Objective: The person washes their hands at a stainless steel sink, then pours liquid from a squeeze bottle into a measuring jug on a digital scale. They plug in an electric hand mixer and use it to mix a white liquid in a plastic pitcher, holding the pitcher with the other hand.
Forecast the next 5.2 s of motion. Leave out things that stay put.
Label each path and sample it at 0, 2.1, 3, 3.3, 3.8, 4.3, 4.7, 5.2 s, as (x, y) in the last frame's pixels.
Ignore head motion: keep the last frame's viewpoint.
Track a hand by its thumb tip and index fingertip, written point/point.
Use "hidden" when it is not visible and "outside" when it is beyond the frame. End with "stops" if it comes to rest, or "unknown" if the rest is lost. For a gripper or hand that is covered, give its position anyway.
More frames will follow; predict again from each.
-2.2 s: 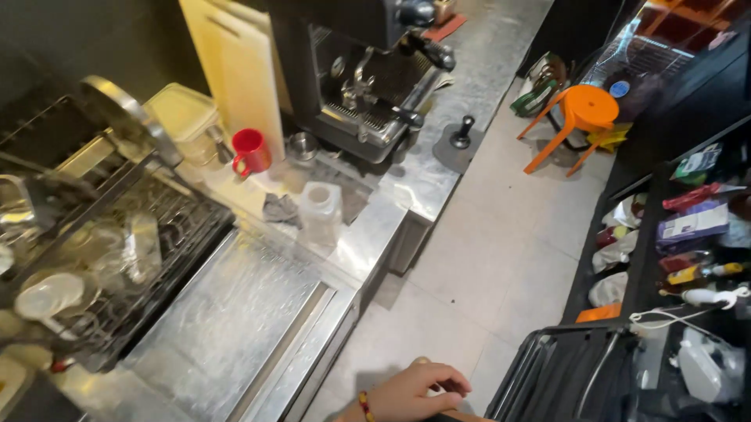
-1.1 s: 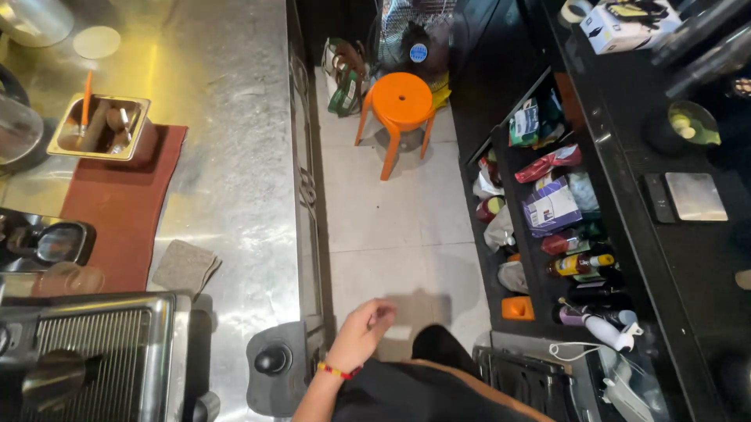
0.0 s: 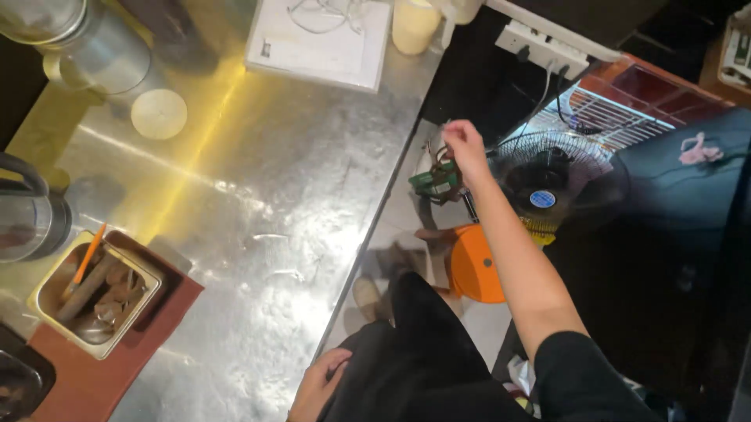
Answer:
clear salt shaker bottle with black cap: hidden hidden (219, 144) (222, 127) (243, 111) (253, 125) (257, 123) (253, 118)

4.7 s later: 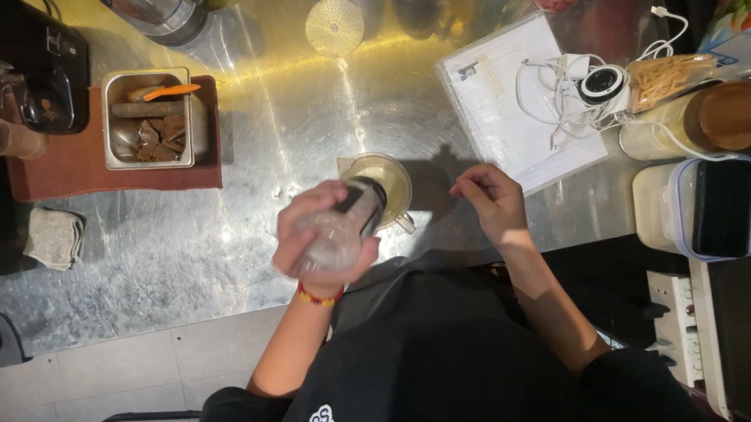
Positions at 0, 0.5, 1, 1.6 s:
clear salt shaker bottle with black cap: (338, 229) (346, 211) (342, 193) (337, 188)
left hand: (376, 219)/(315, 208) (379, 205)/(331, 187) (369, 198)/(314, 184) (364, 195)/(313, 181)
right hand: (463, 186)/(461, 182) (454, 187)/(452, 183) (468, 196)/(464, 195) (459, 203)/(456, 203)

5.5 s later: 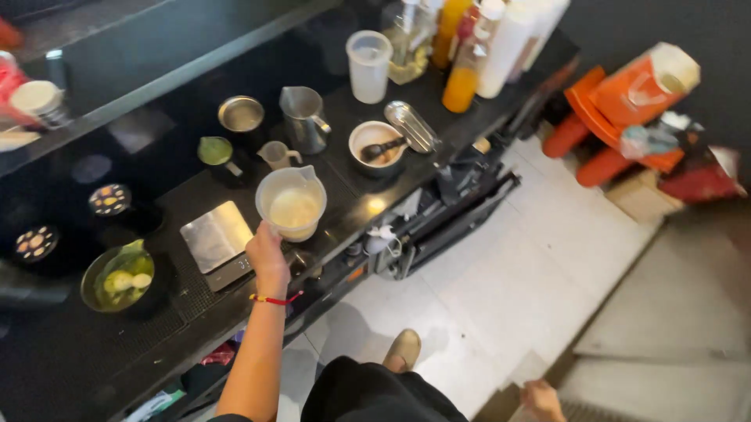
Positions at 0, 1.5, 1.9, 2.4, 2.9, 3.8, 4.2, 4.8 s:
clear plastic measuring jug: (291, 204) (279, 188) stops
large white squeeze bottle: (507, 49) outside (329, 13) (245, 88) (253, 87) (254, 94) (256, 100) (259, 99)
left hand: (264, 222)/(275, 234) (397, 347)/(398, 349) (350, 286)/(349, 285) (205, 327)/(206, 324) (191, 307)/(192, 303) (196, 304)/(195, 302) (197, 303)/(196, 302) (195, 302)/(188, 304)
right hand: (526, 377)/(522, 379) (483, 10)/outside (338, 28)/(298, 39) (251, 97)/(218, 108) (250, 95)/(239, 101) (265, 74)/(262, 78) (281, 76)/(266, 83) (274, 71)/(263, 80)

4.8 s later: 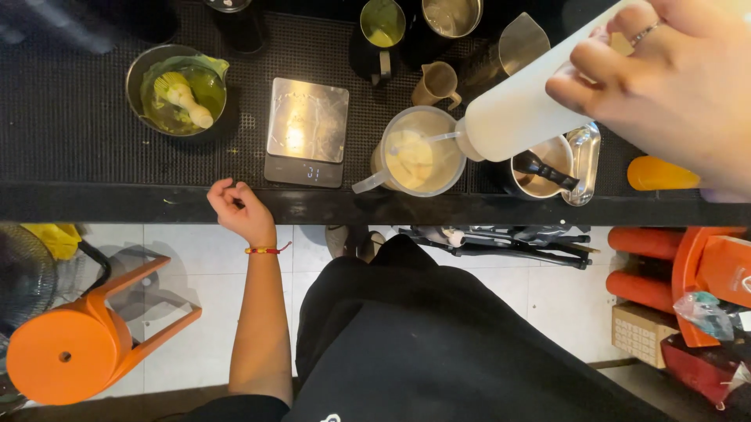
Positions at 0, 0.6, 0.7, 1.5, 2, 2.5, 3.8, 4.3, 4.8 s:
clear plastic measuring jug: (420, 151) (420, 151) (420, 151) (420, 151) (420, 151) (420, 151) (275, 392) outside outside
large white squeeze bottle: (557, 91) (574, 92) (577, 76) (635, 157) (556, 215) (650, 225) hidden hidden hidden
left hand: (241, 184)/(233, 183) (241, 183)/(232, 182) (242, 184)/(233, 182) (243, 178)/(234, 177) (249, 180)/(237, 178) (303, 213)/(294, 204) outside outside outside
right hand: (621, 72)/(593, 70) (607, 70)/(595, 73) (613, 71)/(603, 79) (627, 168)/(620, 147) (557, 252)/(568, 193) (600, 253)/(628, 223) unknown

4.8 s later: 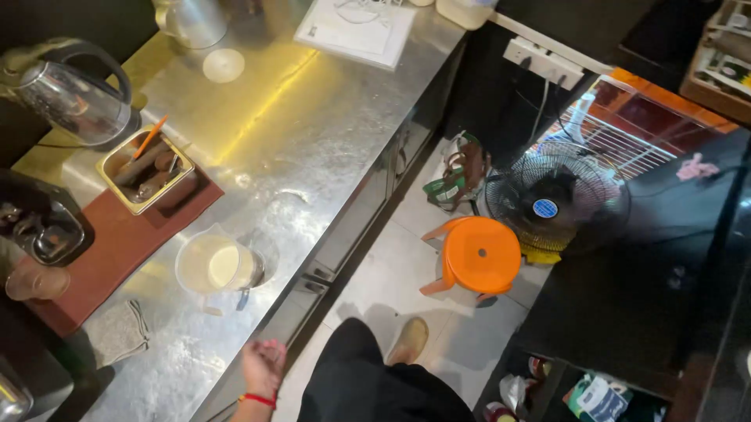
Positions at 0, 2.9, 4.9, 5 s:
left hand: (253, 340)/(261, 343) (379, 180)/(377, 183) unknown

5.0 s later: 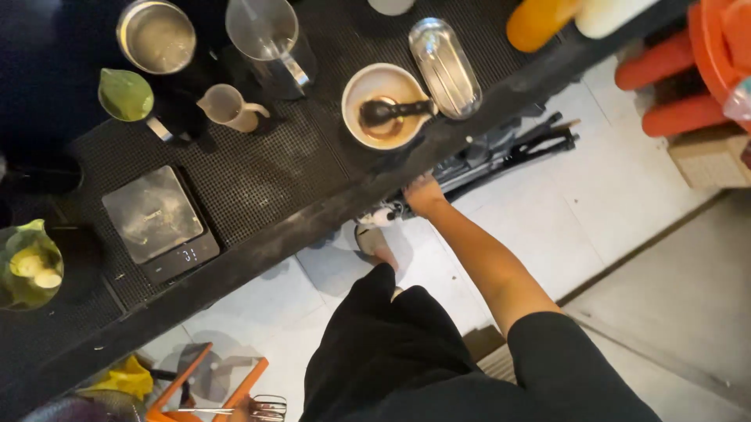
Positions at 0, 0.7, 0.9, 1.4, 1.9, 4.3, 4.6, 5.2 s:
pair of metal mixer beaters: (249, 409) (369, 387) (398, 393) outside outside outside outside outside
white electric hand mixer with cord: hidden (415, 180) (442, 228) (433, 304) outside outside outside outside
left hand: (256, 389)/(264, 398) (361, 375)/(366, 380) (387, 381)/(388, 379) outside/(471, 403) outside outside outside outside
right hand: (402, 189)/(402, 175) (416, 207)/(420, 190) (458, 240)/(441, 222) (486, 387)/(439, 358) outside unknown

